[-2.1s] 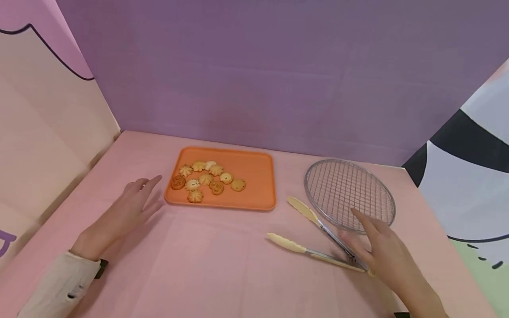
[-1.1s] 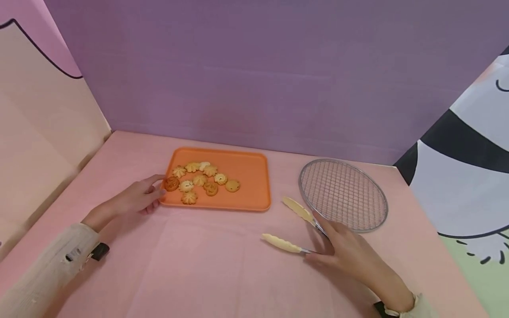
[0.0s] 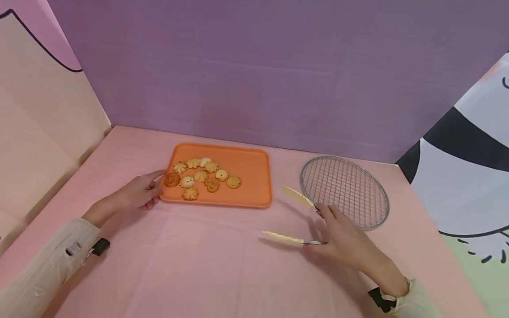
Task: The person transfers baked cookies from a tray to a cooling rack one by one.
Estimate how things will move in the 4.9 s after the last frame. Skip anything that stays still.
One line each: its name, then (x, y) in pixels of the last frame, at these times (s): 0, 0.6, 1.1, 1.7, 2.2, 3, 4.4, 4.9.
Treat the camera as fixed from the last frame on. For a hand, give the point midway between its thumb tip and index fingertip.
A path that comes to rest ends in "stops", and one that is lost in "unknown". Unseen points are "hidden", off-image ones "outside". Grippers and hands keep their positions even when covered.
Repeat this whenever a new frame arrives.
metal tongs with cream tips: (315, 210) (311, 194) (292, 177) (270, 180) (266, 186) (272, 187) (307, 181) (322, 176)
round golden cookie: (234, 182) (234, 182) (234, 182) (234, 182) (234, 181) (238, 180) (271, 165) (289, 160)
right hand: (317, 223) (311, 204) (295, 189) (275, 188) (270, 187) (275, 185) (307, 180) (324, 174)

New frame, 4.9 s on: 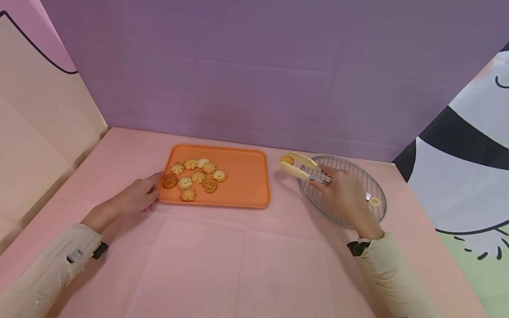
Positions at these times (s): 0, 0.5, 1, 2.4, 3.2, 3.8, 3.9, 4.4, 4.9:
metal tongs with cream tips: (320, 176) (334, 173) (343, 175) (339, 176) (295, 179) (253, 178) (250, 179) (249, 180) (246, 183)
round golden cookie: (287, 160) (304, 157) (317, 159) (319, 165) stops
right hand: (322, 174) (336, 172) (346, 173) (343, 176) (300, 175) (259, 174) (257, 175) (255, 178) (254, 185)

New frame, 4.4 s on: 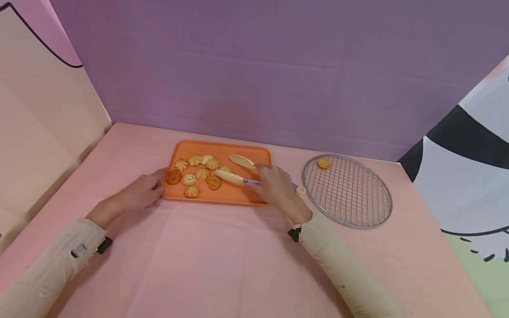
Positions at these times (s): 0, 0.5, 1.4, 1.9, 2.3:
metal tongs with cream tips: (253, 178) (250, 181) (264, 184) (288, 189) (310, 189)
pale cookie with dark specks: (225, 170) (224, 172) (231, 172) (255, 175) (277, 171)
right hand: (259, 176) (257, 182) (269, 183) (293, 188) (313, 186)

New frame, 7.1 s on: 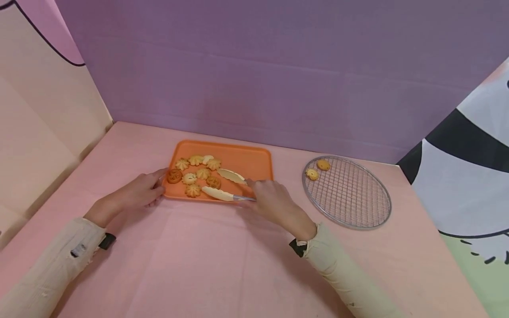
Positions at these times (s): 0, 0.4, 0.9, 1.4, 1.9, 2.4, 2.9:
metal tongs with cream tips: (246, 193) (247, 191) (247, 191) (250, 191) (259, 192) (282, 193) (309, 188)
brown swirl cookie: (214, 182) (214, 181) (216, 181) (219, 183) (226, 184) (245, 181) (273, 173)
right hand: (252, 192) (253, 191) (253, 192) (255, 191) (263, 191) (286, 193) (313, 189)

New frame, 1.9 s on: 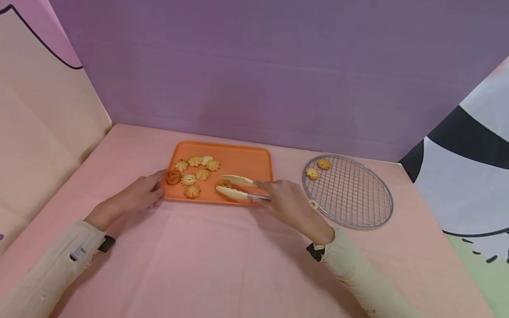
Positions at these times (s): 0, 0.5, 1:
metal tongs with cream tips: (258, 193) (281, 193) (309, 188)
brown swirl cookie: (225, 185) (245, 182) (272, 173)
right hand: (263, 191) (285, 193) (313, 189)

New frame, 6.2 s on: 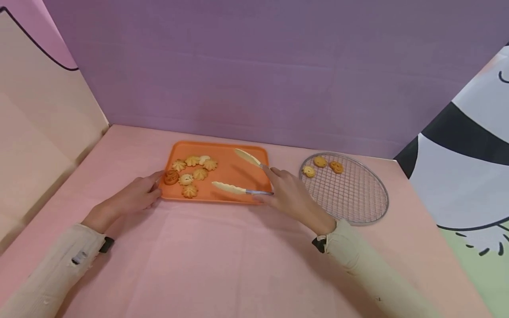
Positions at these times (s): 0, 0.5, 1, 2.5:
metal tongs with cream tips: (260, 185) (248, 172) (241, 173) (277, 177)
golden flower-shaped cookie: (210, 164) (210, 164) (210, 164) (242, 159)
right hand: (267, 180) (255, 170) (247, 172) (280, 175)

